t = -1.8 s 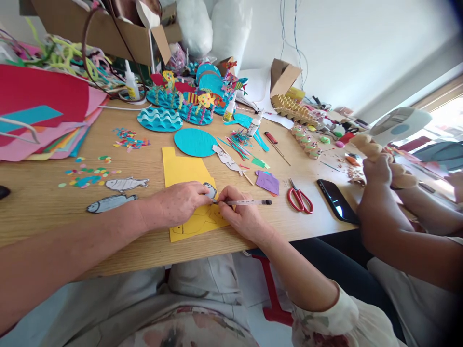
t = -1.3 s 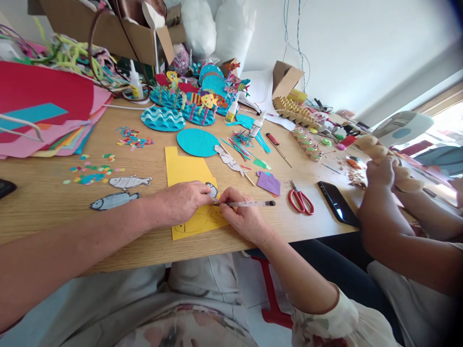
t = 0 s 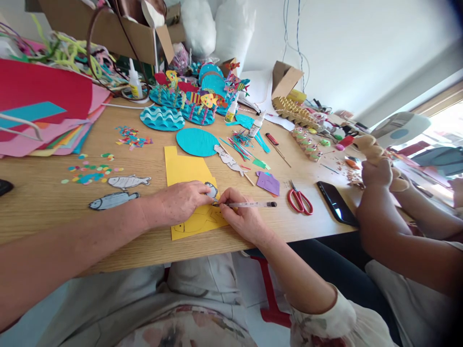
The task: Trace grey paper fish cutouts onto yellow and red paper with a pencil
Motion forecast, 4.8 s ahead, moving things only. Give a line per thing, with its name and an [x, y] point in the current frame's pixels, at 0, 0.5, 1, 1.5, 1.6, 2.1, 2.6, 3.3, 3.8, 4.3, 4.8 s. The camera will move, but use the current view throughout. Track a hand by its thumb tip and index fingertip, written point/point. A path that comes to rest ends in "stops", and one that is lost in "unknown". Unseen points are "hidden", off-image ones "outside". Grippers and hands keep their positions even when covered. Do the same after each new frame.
clear pen with black cap: [246, 204] [250, 197] [244, 195] [242, 194] [242, 194] [240, 192] [240, 193] [240, 193] [241, 197] [247, 197] [253, 195]
right hand: [223, 205]/[221, 208] [227, 202]/[224, 203] [223, 204]/[220, 205] [222, 204]/[219, 205] [222, 203]/[218, 204] [219, 199]/[217, 200] [219, 198]/[218, 200] [220, 198]/[217, 199] [221, 204]/[218, 205] [224, 204]/[221, 204] [230, 200]/[228, 201]

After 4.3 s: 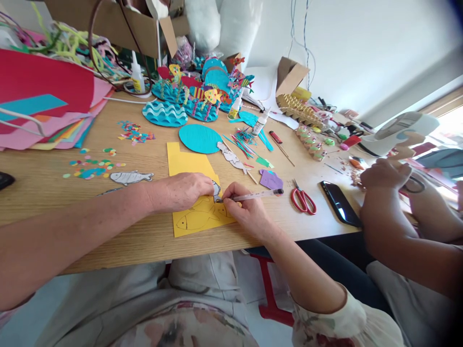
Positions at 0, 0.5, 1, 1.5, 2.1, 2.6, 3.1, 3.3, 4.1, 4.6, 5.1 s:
clear pen with black cap: [251, 196] [257, 193] [253, 195] [251, 196] [253, 195] [256, 193] [255, 194] [255, 195] [254, 194] [246, 189] [258, 184]
right hand: [227, 201]/[224, 202] [233, 198]/[231, 199] [231, 199]/[229, 201] [229, 199]/[227, 201] [232, 199]/[231, 201] [234, 198]/[232, 199] [234, 198]/[232, 200] [233, 198]/[232, 200] [233, 198]/[231, 200] [228, 194]/[226, 195] [235, 187]/[233, 188]

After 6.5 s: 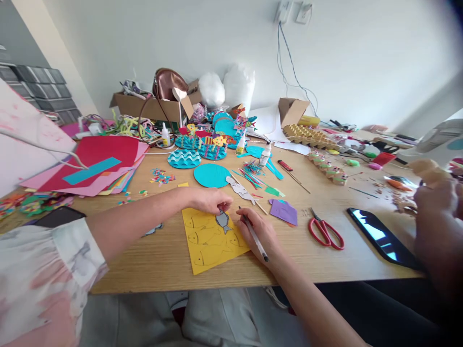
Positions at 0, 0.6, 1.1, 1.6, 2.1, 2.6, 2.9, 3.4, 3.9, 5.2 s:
clear pen with black cap: [252, 234] [246, 236] [248, 236] [229, 287] [217, 302] [260, 313] [273, 275] [305, 262] [245, 226] [242, 229]
small grey paper fish cutout: [222, 220] [216, 221] [204, 194] [143, 213] [140, 225] stops
yellow paper sheet: [211, 234] [211, 234] [211, 234] [203, 232] [204, 236] [220, 249] [223, 239] [218, 237] [207, 241] [207, 241]
left hand: [217, 212]/[223, 214] [207, 213]/[213, 215] [200, 194]/[199, 190] [137, 211]/[137, 206] [135, 223]/[137, 221] [180, 243]/[196, 237] [187, 261]/[200, 260] [196, 233]/[206, 234] [201, 229]/[205, 233] [202, 228]/[208, 231]
right hand: [241, 220]/[235, 214] [234, 230]/[230, 217] [236, 225]/[232, 216] [210, 280]/[205, 267] [201, 286]/[197, 277] [242, 291]/[238, 300] [256, 260]/[256, 274] [276, 234]/[260, 228] [229, 220]/[227, 220] [227, 221]/[224, 221]

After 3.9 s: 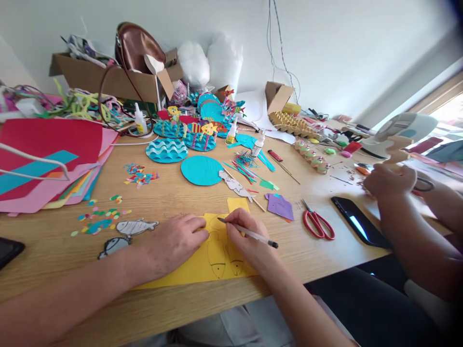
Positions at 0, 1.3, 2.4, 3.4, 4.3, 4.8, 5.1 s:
right hand: [229, 226]/[227, 227] [227, 227]/[224, 228] [225, 227]/[222, 227] [226, 226]/[223, 227] [227, 227]/[225, 228] [232, 234]/[232, 236] [233, 232]/[232, 234]

